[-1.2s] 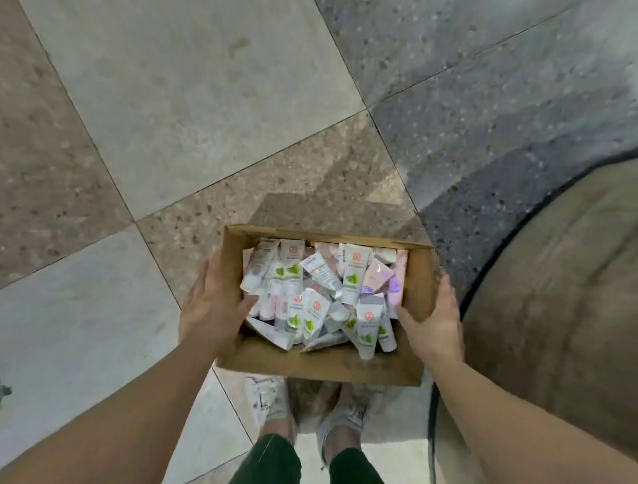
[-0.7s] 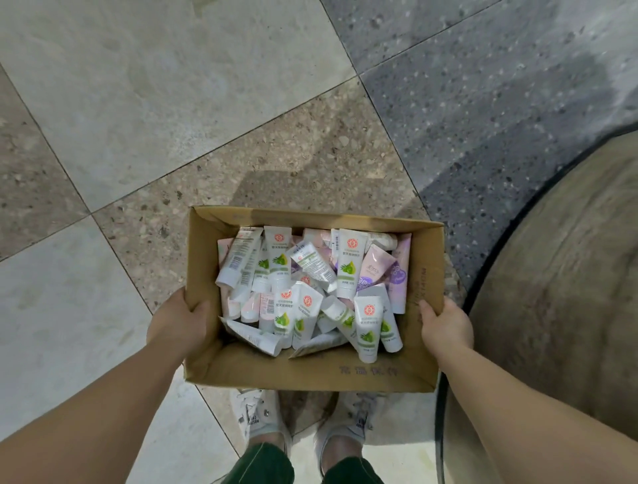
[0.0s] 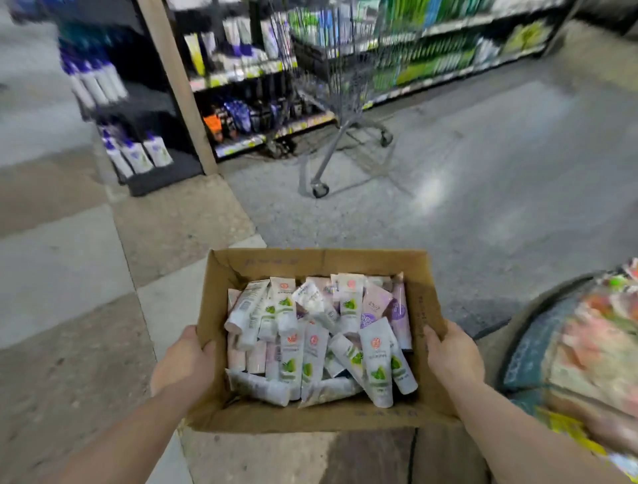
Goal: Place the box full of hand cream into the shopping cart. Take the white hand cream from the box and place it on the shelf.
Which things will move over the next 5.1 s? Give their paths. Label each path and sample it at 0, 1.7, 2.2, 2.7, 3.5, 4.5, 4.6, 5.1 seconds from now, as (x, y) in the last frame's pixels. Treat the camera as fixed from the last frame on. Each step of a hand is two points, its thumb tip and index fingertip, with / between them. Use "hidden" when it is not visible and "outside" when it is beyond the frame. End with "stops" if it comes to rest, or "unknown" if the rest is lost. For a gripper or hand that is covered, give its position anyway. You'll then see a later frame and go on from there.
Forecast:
cardboard box of hand cream: (319, 341) hidden (357, 49) (353, 90) (354, 103) stops
white hand cream tube with green leaf: (313, 354) (313, 354) (313, 354) (313, 354) (313, 354) (349, 60) (349, 55) outside
white hand cream tube with green leaf: (378, 361) (378, 361) (378, 361) (378, 361) (374, 72) (373, 77) (375, 71) outside

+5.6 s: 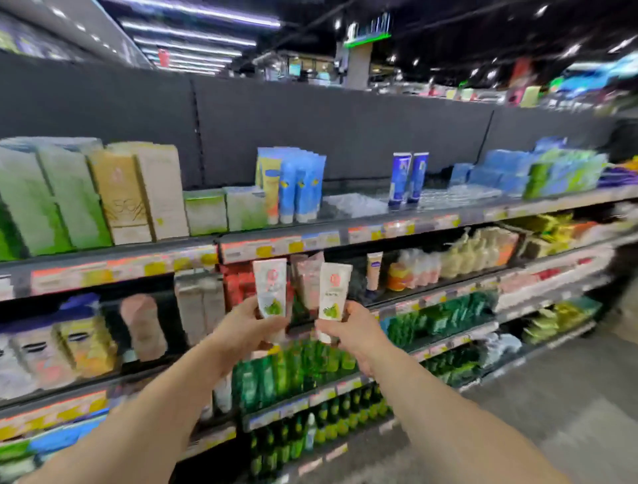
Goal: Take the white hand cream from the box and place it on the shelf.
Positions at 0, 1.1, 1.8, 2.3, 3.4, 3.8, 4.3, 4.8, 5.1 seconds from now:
white hand cream tube with green leaf: (271, 293) (426, 174) (432, 179) (437, 186) (422, 173) (417, 178) (418, 178) (418, 178) hidden
white hand cream tube with green leaf: (332, 297) (470, 169) (409, 173) (403, 180) (424, 176) stops
left hand: (290, 320)/(287, 308) (425, 194)/(422, 187) (432, 199)/(424, 189) (440, 202)/(430, 192) (450, 200)/(436, 194) (450, 200)/(435, 194) (453, 192)/(437, 190) (423, 237)/(403, 228) (307, 315)/(258, 297)
right hand: (315, 322)/(324, 311) (455, 184)/(458, 181) (408, 186)/(409, 181) (406, 190)/(406, 192) (421, 179)/(416, 177) (418, 185)/(414, 183) (430, 181)/(424, 177) (424, 230)/(415, 215) (308, 313)/(290, 281)

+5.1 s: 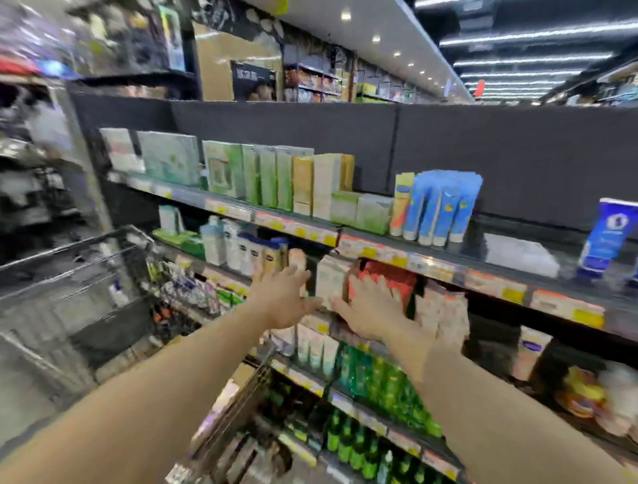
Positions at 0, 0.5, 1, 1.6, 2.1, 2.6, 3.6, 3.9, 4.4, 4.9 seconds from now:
white hand cream tube with green leaf: hidden hidden hidden (190, 410) (179, 365) (172, 357) (319, 250) (576, 300) outside outside
white hand cream tube with green leaf: hidden hidden hidden (183, 337) (183, 337) (206, 370) (372, 287) outside outside outside
left hand: (324, 295)/(309, 266) (181, 302)/(171, 285) (161, 342)/(159, 330) (169, 382)/(177, 368) (176, 384)/(178, 378) (170, 370)/(165, 369) (325, 286)/(333, 279) (601, 365)/(597, 359) outside outside
right hand: (329, 296)/(350, 274) (205, 300)/(225, 287) (188, 343)/(204, 341) (182, 427)/(195, 428) (188, 359)/(187, 361) (203, 387)/(222, 393) (348, 295)/(366, 296) outside outside outside

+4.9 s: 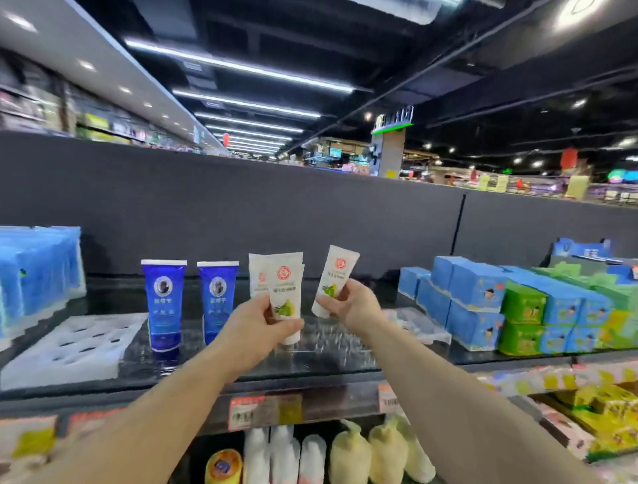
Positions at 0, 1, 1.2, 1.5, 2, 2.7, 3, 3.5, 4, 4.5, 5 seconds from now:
white hand cream tube with green leaf: (285, 297) (295, 293) (326, 278) (340, 284) (332, 296) stops
white hand cream tube with green leaf: (334, 279) (316, 295) (313, 295) stops
left hand: (301, 319)/(294, 303) (308, 315)/(298, 293) (333, 315)/(326, 289) (319, 340)/(309, 317) (319, 339)/(307, 314) (323, 331)/(298, 305) (278, 375)/(258, 343) unknown
right hand: (316, 297)/(324, 291) (321, 277)/(328, 282) (318, 297)/(315, 292) (334, 293)/(333, 289) (327, 306)/(327, 303) (334, 300)/(339, 290) (319, 311)/(326, 326) unknown

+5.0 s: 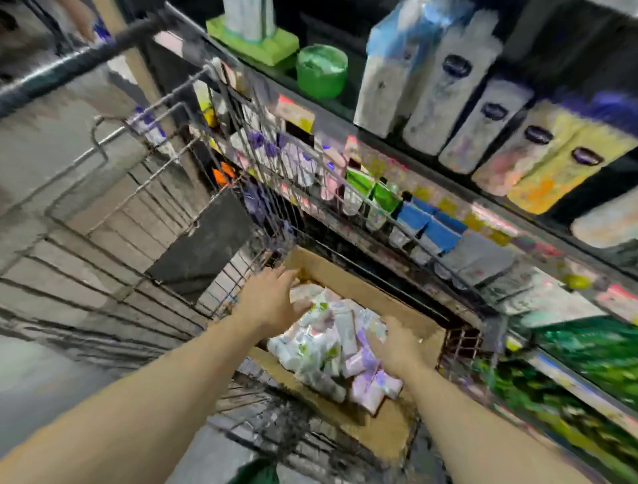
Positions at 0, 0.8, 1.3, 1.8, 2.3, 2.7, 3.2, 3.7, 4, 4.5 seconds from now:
white hand cream tube with green leaf: (345, 329) (336, 291) (283, 278) (386, 257) hidden hidden hidden hidden hidden hidden
white hand cream tube with green leaf: hidden hidden (323, 300) (428, 276) hidden hidden hidden hidden hidden hidden
left hand: (313, 299)/(297, 265) (336, 324)/(329, 299) (288, 298)/(280, 289) (389, 286)/(394, 281) unknown
right hand: (368, 333)/(379, 324) (332, 299)/(340, 300) (308, 304)/(327, 306) (396, 296)/(406, 292) unknown

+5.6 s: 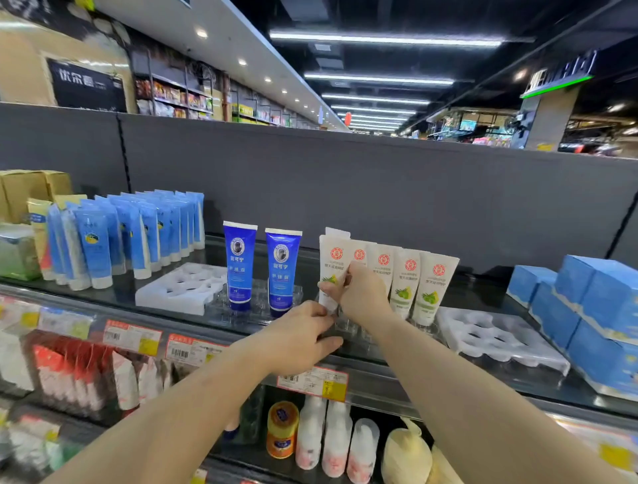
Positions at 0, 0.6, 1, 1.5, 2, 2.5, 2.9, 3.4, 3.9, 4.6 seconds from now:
left hand: (343, 337)/(338, 311) (341, 332)/(338, 315) (338, 327)/(340, 307) (4, 426)/(35, 379) outside outside outside outside outside outside
right hand: (322, 281)/(337, 284) (318, 290)/(330, 290) (334, 292)/(345, 282) outside/(77, 394) outside outside outside outside outside outside

